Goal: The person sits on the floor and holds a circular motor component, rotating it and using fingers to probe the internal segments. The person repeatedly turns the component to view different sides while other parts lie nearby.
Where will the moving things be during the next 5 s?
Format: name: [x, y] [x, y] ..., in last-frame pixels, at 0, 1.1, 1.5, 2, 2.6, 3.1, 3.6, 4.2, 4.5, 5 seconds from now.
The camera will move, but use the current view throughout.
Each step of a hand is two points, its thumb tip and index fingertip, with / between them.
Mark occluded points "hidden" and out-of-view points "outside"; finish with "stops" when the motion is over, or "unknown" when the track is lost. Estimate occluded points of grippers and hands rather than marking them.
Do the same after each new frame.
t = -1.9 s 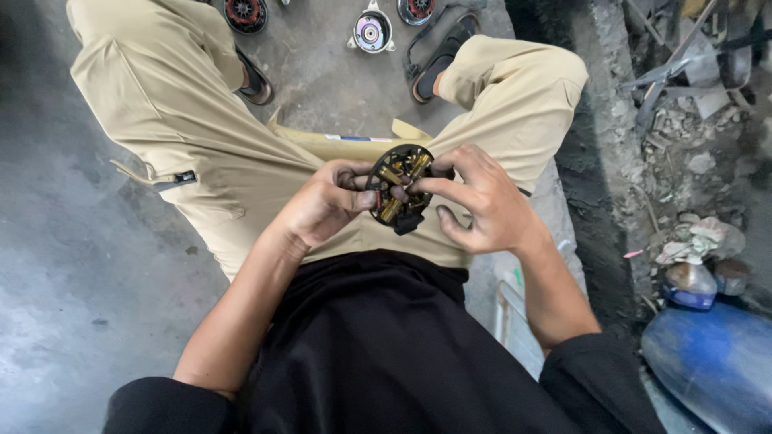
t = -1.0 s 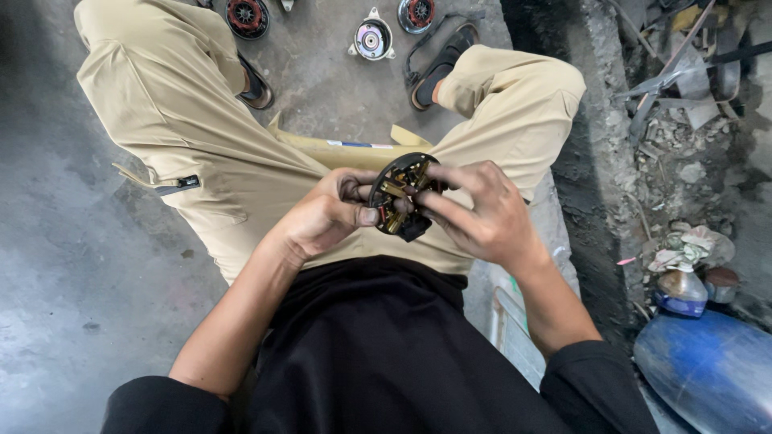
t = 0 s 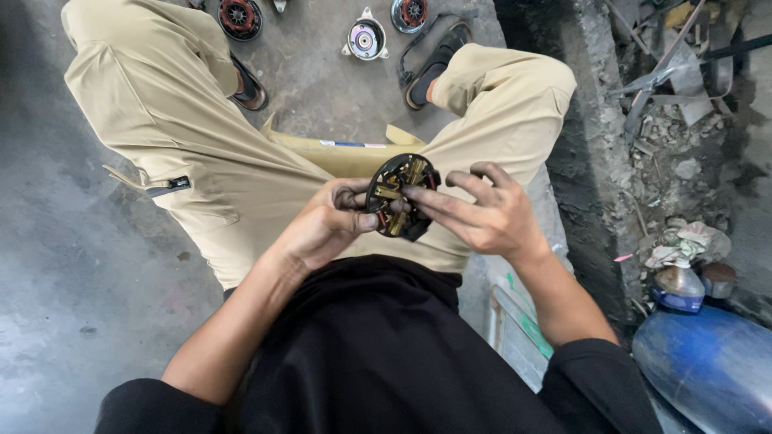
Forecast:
round black motor brush plate with brass holders: [402, 195] [416, 193] [417, 192] [422, 198] [420, 193] [421, 198] [415, 197] [402, 205] [401, 203] [404, 178]
left hand: [376, 224]/[397, 189] [387, 219]/[409, 185] [391, 214]/[413, 181] [400, 217]/[422, 184] [399, 212]/[419, 178] [391, 222]/[417, 185] [385, 225]/[411, 186] [370, 229]/[394, 194] [365, 227]/[395, 187] [379, 208]/[397, 166]
right hand: [426, 209]/[419, 196] [456, 210]/[430, 194] [452, 213]/[432, 191] [449, 216]/[436, 199] [439, 212]/[431, 192] [452, 217]/[434, 201] [456, 223]/[430, 200] [438, 232]/[408, 214] [433, 221]/[411, 205] [436, 202]/[417, 183]

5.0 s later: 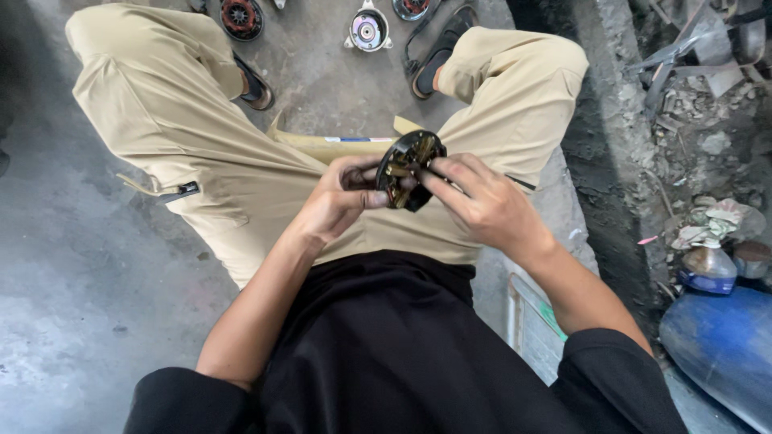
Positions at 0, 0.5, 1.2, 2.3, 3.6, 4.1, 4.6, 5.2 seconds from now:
round black motor brush plate with brass holders: [410, 170] [407, 175] [398, 173] [396, 167] [402, 172] [400, 182] [396, 193] [403, 186]
left hand: [386, 202]/[403, 158] [379, 202]/[403, 166] [371, 202]/[390, 167] [368, 206]/[389, 163] [370, 209]/[392, 166] [362, 212]/[391, 177] [350, 221]/[388, 182] [364, 212]/[390, 175]
right hand: [444, 193]/[424, 175] [450, 201]/[423, 180] [441, 202]/[415, 178] [421, 193]/[409, 168] [423, 199]/[449, 173] [415, 205]/[416, 187] [440, 199]/[455, 183] [404, 212]/[422, 200]

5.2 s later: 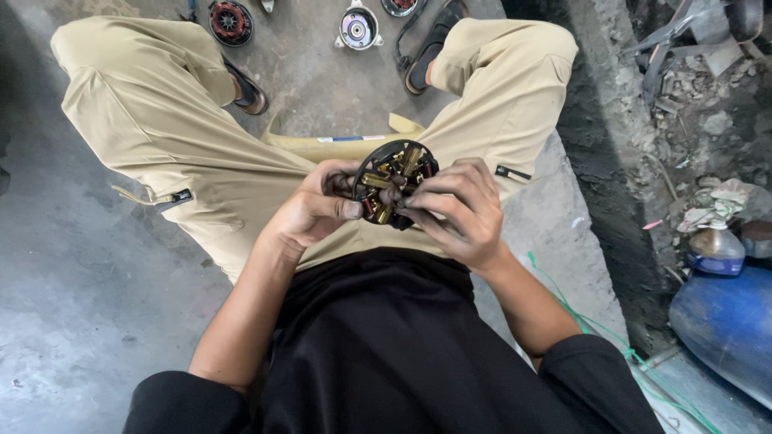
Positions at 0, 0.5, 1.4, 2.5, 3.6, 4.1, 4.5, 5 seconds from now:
round black motor brush plate with brass holders: [397, 183] [401, 197] [411, 205] [410, 200] [418, 208] [420, 210] [423, 209] [426, 206]
left hand: [360, 212]/[384, 173] [361, 223]/[394, 188] [377, 229]/[408, 189] [386, 230]/[406, 188] [387, 237]/[413, 195] [388, 230]/[416, 195] [390, 219]/[418, 193] [393, 220]/[420, 193]
right hand: [399, 209]/[415, 197] [431, 212]/[413, 202] [424, 223]/[431, 210] [424, 208]/[433, 200] [427, 214]/[456, 183] [429, 217]/[422, 185] [433, 216]/[423, 179] [436, 217]/[419, 182]

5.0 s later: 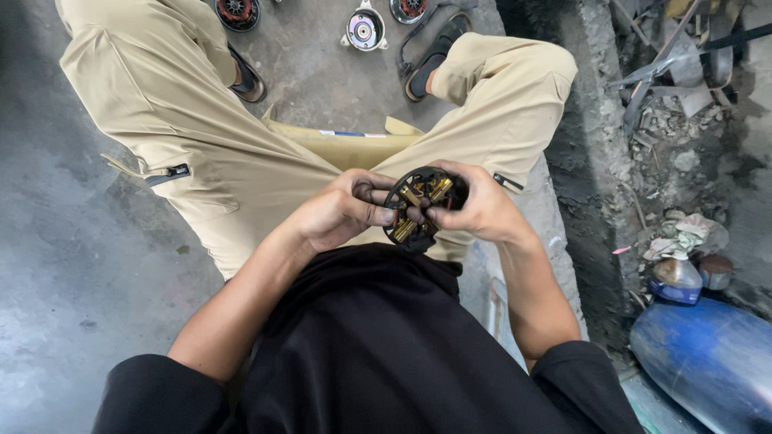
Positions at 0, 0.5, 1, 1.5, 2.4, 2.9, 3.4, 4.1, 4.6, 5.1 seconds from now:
round black motor brush plate with brass holders: [422, 207] [417, 194] [418, 201] [423, 195] [411, 195] [411, 190] [407, 187] [408, 192] [412, 193] [418, 198]
left hand: [389, 218]/[417, 194] [383, 203]/[408, 177] [379, 224]/[414, 192] [383, 221]/[419, 188] [373, 223]/[407, 188] [366, 223]/[399, 182] [361, 225]/[396, 185] [365, 233]/[402, 184] [367, 229]/[402, 185] [375, 232]/[409, 182]
right hand: [430, 219]/[417, 183] [424, 208]/[423, 153] [430, 214]/[432, 156] [436, 202]/[451, 189] [430, 208]/[449, 181] [425, 210]/[457, 153] [438, 199]/[437, 156] [427, 206]/[438, 189] [425, 208]/[438, 192] [428, 230]/[487, 181]

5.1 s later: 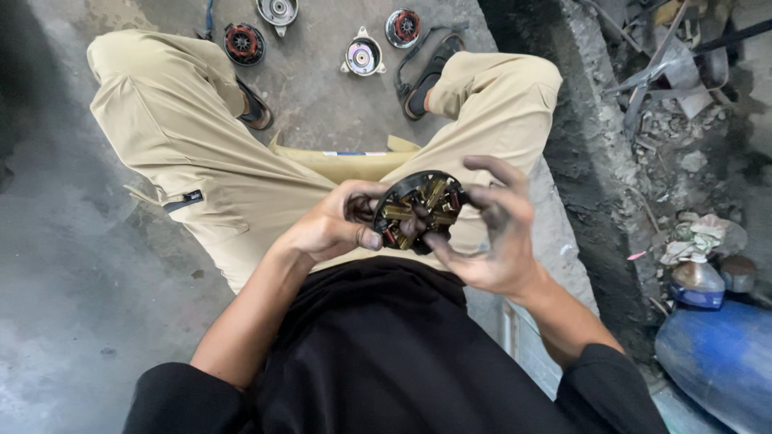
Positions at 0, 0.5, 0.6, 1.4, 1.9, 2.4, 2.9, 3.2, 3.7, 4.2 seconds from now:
right hand: [429, 241]/[479, 191] [429, 233]/[464, 178] [430, 230]/[467, 181] [475, 221]/[494, 153] [426, 222]/[424, 174] [425, 220]/[420, 187] [431, 217]/[425, 180] [429, 215]/[419, 180] [427, 217]/[417, 181] [426, 212]/[420, 175]

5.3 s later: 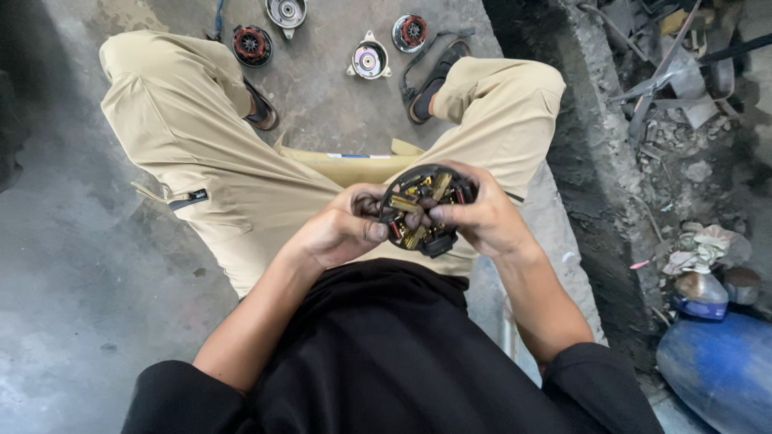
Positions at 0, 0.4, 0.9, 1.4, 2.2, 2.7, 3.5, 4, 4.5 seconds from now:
round black motor brush plate with brass holders: [426, 210] [427, 209] [424, 208] [423, 211] [409, 213] [399, 200] [423, 154] stops
left hand: [381, 238]/[413, 206] [385, 237]/[414, 205] [384, 238]/[411, 197] [381, 243]/[414, 198] [365, 246]/[399, 208] [359, 234]/[386, 201] [400, 200]/[420, 151] [394, 202]/[418, 155] [405, 204]/[419, 154]
right hand: [435, 218]/[418, 179] [436, 218]/[408, 182] [434, 225]/[442, 158] [434, 224]/[455, 167] [426, 233]/[434, 168] [413, 213]/[451, 166] [446, 165]/[447, 145] [437, 177]/[447, 151] [433, 178]/[444, 146]

